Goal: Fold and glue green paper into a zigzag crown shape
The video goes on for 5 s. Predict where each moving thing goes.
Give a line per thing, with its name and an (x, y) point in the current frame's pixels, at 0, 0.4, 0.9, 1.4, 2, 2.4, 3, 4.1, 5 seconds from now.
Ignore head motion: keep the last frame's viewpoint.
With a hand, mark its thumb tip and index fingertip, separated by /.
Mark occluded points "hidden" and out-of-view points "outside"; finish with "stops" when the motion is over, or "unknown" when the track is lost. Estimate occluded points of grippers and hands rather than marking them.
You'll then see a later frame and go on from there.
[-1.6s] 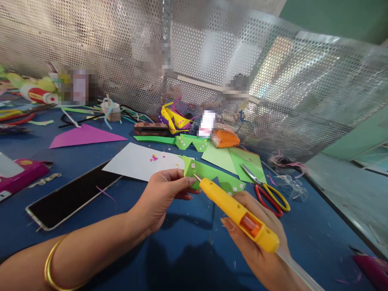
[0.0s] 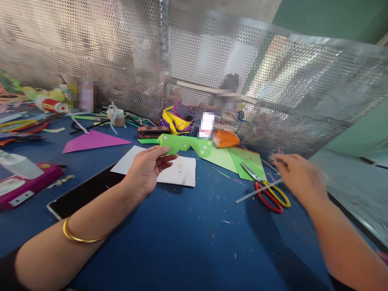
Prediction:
green zigzag paper cutout: (186, 144) (177, 138) (180, 141) (180, 142) (181, 143) (187, 146) (207, 175) (210, 179) (207, 172)
yellow hot glue gun: (295, 176) (300, 183) stops
small pale square gem: hidden hidden hidden hidden hidden hidden (217, 176) (213, 176) (206, 182)
left hand: (171, 148)/(167, 148) (164, 143)/(160, 143) (167, 145)/(163, 148) (167, 147)/(164, 148) (169, 147)/(164, 150) (175, 152)/(171, 155) (199, 177)/(196, 181) (204, 184)/(203, 188) (199, 177)/(199, 185)
right hand: (274, 163)/(271, 161) (187, 168)/(184, 170) (179, 168)/(179, 168) (181, 168)/(180, 169) (182, 173)/(181, 173) (190, 188)/(190, 190) (220, 170)/(217, 174) (216, 176)/(217, 174) (212, 181)/(209, 180)

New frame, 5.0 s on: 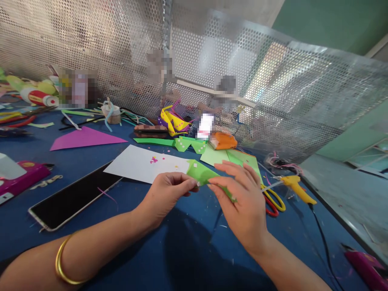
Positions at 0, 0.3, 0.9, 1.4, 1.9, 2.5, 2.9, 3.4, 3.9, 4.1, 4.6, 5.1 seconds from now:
green zigzag paper cutout: (207, 175) (209, 176) (208, 178) (211, 184) (207, 189) (205, 190) (205, 190) stops
left hand: (199, 180)/(198, 189) (201, 185)/(201, 192) (203, 186)/(202, 194) (202, 190)/(196, 189) (200, 188)/(199, 170) (201, 192)/(200, 173) stops
right hand: (213, 185)/(209, 184) (205, 187)/(206, 190) (211, 186)/(213, 192) (214, 184)/(217, 190) (213, 189)/(215, 194) (208, 191)/(208, 194) (208, 191)/(210, 195) (206, 189)/(211, 194) (207, 188)/(211, 187) stops

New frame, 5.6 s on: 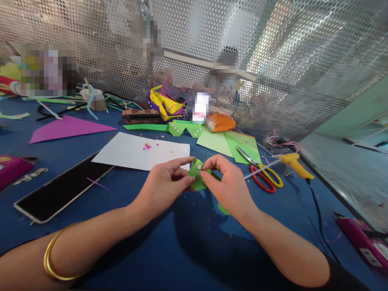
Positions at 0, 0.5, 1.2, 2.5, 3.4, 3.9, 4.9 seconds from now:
left hand: (198, 177)/(195, 158) (199, 176)/(195, 158) (197, 171)/(190, 160) (199, 168)/(193, 161) (199, 167)/(195, 163) (198, 165)/(195, 166) (199, 170)/(194, 179)
right hand: (203, 172)/(206, 173) (206, 170)/(208, 168) (209, 172)/(205, 173) (209, 170)/(208, 173) (209, 171)/(206, 173) (209, 172)/(206, 174) (210, 168)/(208, 170)

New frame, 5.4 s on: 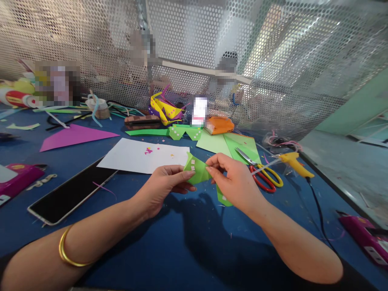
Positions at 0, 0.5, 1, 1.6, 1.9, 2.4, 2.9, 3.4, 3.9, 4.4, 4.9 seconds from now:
green zigzag paper cutout: (203, 173) (208, 162) (207, 161) (202, 155) (199, 152) (204, 156) stops
yellow hot glue gun: (294, 162) (282, 154) (289, 158) (311, 139) (265, 162) (222, 190) (219, 190) stops
small pale square gem: (193, 168) (186, 158) (184, 156) (181, 154) (178, 153) (184, 157) stops
left hand: (198, 173)/(197, 179) (193, 169)/(192, 172) (191, 167)/(191, 170) (189, 163)/(190, 167) (187, 163)/(188, 166) (191, 168)/(192, 171) (191, 169)/(191, 172) stops
right hand: (209, 169)/(207, 170) (280, 149)/(279, 149) (289, 164)/(292, 168) (294, 141)/(290, 148) (251, 165)/(244, 163) (213, 194)/(217, 198) stops

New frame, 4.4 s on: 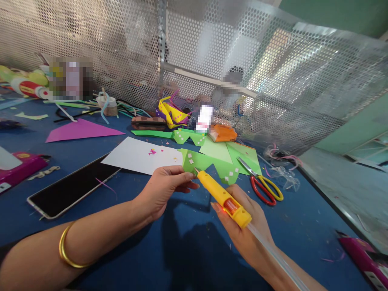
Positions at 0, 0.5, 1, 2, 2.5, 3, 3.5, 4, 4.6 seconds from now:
yellow hot glue gun: (224, 199) (224, 199) (224, 199) (224, 199) (224, 199) (225, 200) (225, 199) (225, 201) (242, 192)
right hand: (215, 202)/(223, 207) (215, 202)/(223, 207) (215, 203)/(223, 207) (215, 202)/(224, 207) (215, 202)/(225, 208) (215, 203)/(225, 209) (215, 203)/(225, 210) (215, 204)/(224, 209) (228, 199)/(229, 202)

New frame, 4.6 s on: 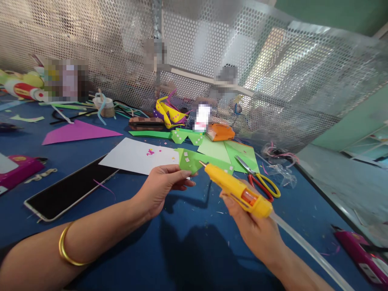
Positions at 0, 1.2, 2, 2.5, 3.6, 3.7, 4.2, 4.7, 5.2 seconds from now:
green zigzag paper cutout: (206, 160) (178, 128) (170, 124) (171, 127) (178, 134) (185, 139) (206, 174) (212, 175) (211, 177)
yellow hot glue gun: (238, 190) hidden (287, 174) stops
small pale square gem: (187, 159) (158, 128) (149, 124) (151, 126) (160, 134) (167, 139) (196, 170) (202, 168) (201, 171)
small orange gem: hidden hidden hidden hidden hidden (186, 174) (212, 174) stops
left hand: (194, 172)/(194, 175) (167, 138)/(165, 138) (160, 133)/(159, 134) (160, 135)/(160, 136) (170, 144)/(169, 145) (176, 150)/(175, 150) (199, 179)/(201, 183) (202, 181)/(193, 183) (204, 188)/(206, 190)

